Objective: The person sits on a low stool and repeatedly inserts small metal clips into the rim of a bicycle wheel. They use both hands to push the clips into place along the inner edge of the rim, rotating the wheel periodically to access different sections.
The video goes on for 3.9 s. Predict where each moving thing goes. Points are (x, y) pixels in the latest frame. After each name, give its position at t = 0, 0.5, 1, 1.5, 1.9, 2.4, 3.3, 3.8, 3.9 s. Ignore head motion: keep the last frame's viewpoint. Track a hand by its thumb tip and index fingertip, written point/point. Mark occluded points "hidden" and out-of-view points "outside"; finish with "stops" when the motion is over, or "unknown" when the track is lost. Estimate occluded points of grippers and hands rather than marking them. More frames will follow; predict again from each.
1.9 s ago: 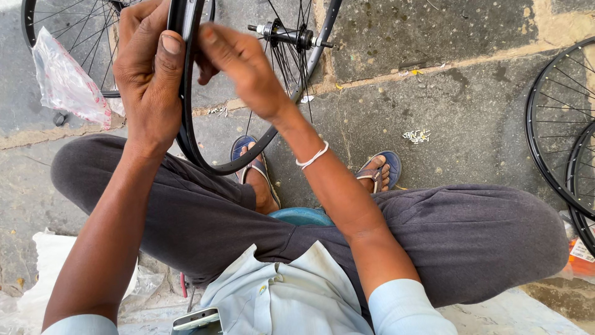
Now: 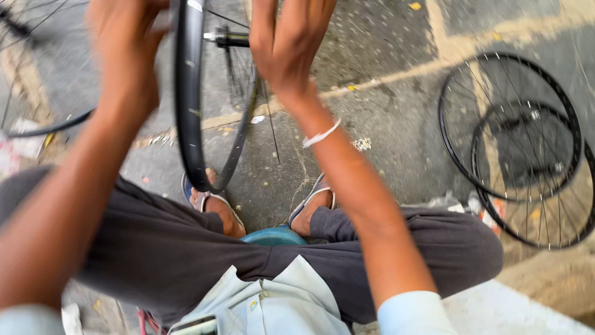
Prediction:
black bicycle wheel with loose spokes: (223, 56) (227, 39) (212, 43) (206, 52) (194, 78) (181, 94) (143, 91) (144, 101) (146, 99)
small silver spoke nipple: hidden hidden hidden hidden hidden (360, 124) (158, 95) (161, 112) (157, 111)
left hand: (160, 23)/outside (245, 94)/(215, 74) (224, 100)/(197, 83) (229, 101)/(204, 75) (223, 91)/(192, 78) (197, 84)/(176, 86) (216, 103)/(191, 81) (227, 111)/(203, 88) (223, 109)/(204, 86)

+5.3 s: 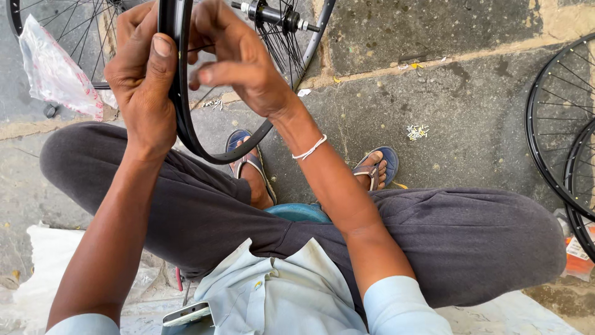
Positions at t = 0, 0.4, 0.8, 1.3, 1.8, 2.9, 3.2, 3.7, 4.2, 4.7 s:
black bicycle wheel with loose spokes: (251, 37) (254, 36) (261, 47) (243, 45) (222, 9) (216, 12) (208, 16) (197, 16) outside outside
small silver spoke nipple: hidden hidden hidden hidden hidden hidden (229, 27) (218, 33) hidden hidden
left hand: (165, 46)/(174, 8) (168, 37)/(175, 2) (245, 101)/(233, 56) (227, 60)/(207, 32) (257, 58)/(229, 33) (274, 63)/(249, 35) (275, 63)/(241, 23) (269, 59)/(242, 23) (206, 15)/outside (216, 4)/outside
right hand: (210, 45)/(189, 40) (195, 38)/(171, 34) unknown

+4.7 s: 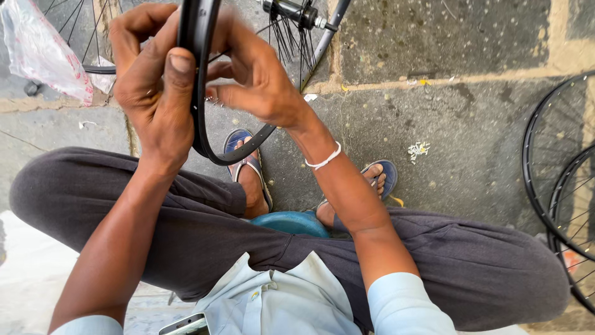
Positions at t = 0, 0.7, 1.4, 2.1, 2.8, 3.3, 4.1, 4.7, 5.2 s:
black bicycle wheel with loose spokes: (270, 33) (277, 40) (248, 44) (269, 21) (259, 21) (246, 58) (227, 36) (192, 64) (170, 78)
left hand: (190, 56)/(190, 12) (190, 61)/(192, 13) (168, 49)/(176, 40) (278, 77)/(239, 32) (271, 89)/(257, 17) (232, 82)/(199, 53) (269, 106)/(242, 55) (262, 124)/(228, 79) (259, 132)/(212, 76)
right hand: (216, 76)/(198, 35) (209, 64)/(185, 46) (268, 25)/(268, 17) (275, 41)/(284, 41) (281, 42)/(272, 27) (429, 118)/(430, 117) (402, 133)/(407, 131) (227, 96)/(214, 93) (206, 87)/(152, 57)

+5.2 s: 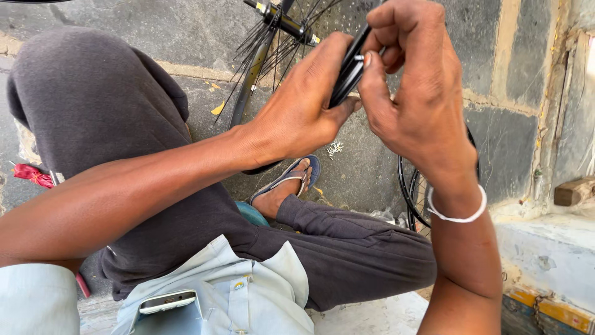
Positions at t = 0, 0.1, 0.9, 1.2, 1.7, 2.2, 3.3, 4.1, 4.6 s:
black bicycle wheel with loose spokes: (297, 37) (296, 36) (340, 40) (347, 61) (349, 77) (348, 74) (360, 83) stops
left hand: (355, 102)/(358, 49) (355, 105)/(356, 51) (336, 68)/(335, 37) (318, 70)/(312, 39) (290, 57)/(269, 76) (296, 57)/(271, 75) (323, 77)/(320, 50) (328, 77)/(322, 46) (320, 74)/(316, 45)
right hand: (374, 55)/(380, 21) (373, 56)/(371, 22) (330, 71)/(313, 54) (319, 81)/(298, 70) (307, 77)/(303, 76) (307, 79)/(302, 78) (323, 84)/(304, 64) (311, 78)/(296, 62) (325, 70)/(289, 56)

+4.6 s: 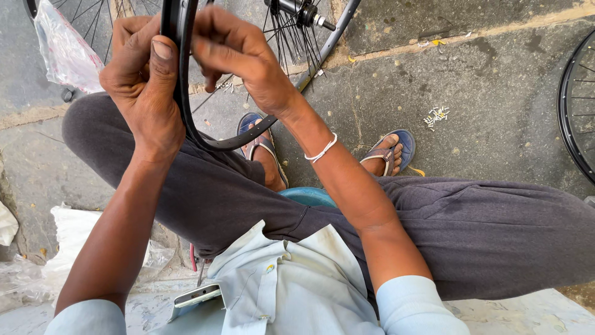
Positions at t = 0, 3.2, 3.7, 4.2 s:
black bicycle wheel with loose spokes: (274, 33) (268, 4) outside (238, 12)
left hand: (168, 53)/(174, 23) outside outside (244, 37)/outside

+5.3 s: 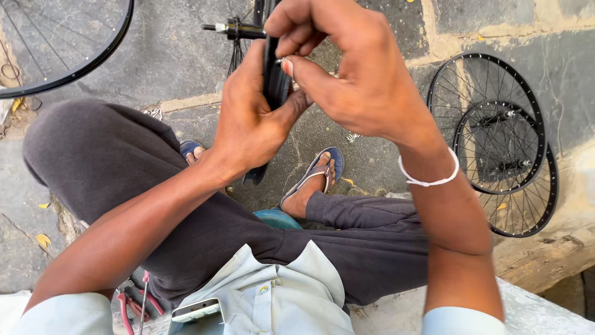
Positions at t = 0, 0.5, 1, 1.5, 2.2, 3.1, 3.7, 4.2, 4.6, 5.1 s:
black bicycle wheel with loose spokes: (265, 51) (248, 38) (202, 43) outside (279, 75) (291, 83) (284, 78) (288, 77) (301, 76) (296, 74)
small silver spoke nipple: (279, 61) (233, 84) hidden hidden hidden hidden hidden (219, 110) hidden hidden
left hand: (313, 91)/(290, 53) (245, 96)/(245, 80) (152, 95)/(163, 107) (184, 63)/(189, 85) (207, 84)/(194, 105) (192, 86)/(190, 118) (187, 119)/(198, 105) (209, 113)/(211, 86) (247, 89)/(234, 50) (233, 96)/(222, 56)
right hand: (294, 60)/(283, 32) (365, 8)/(374, 1) (276, 48)/(277, 46) (311, 8)/(304, 12) (233, 89)/(233, 94) (240, 91)/(240, 95) (241, 99)/(239, 100) (252, 81)/(217, 102) (243, 88)/(220, 81) (248, 80)/(204, 81)

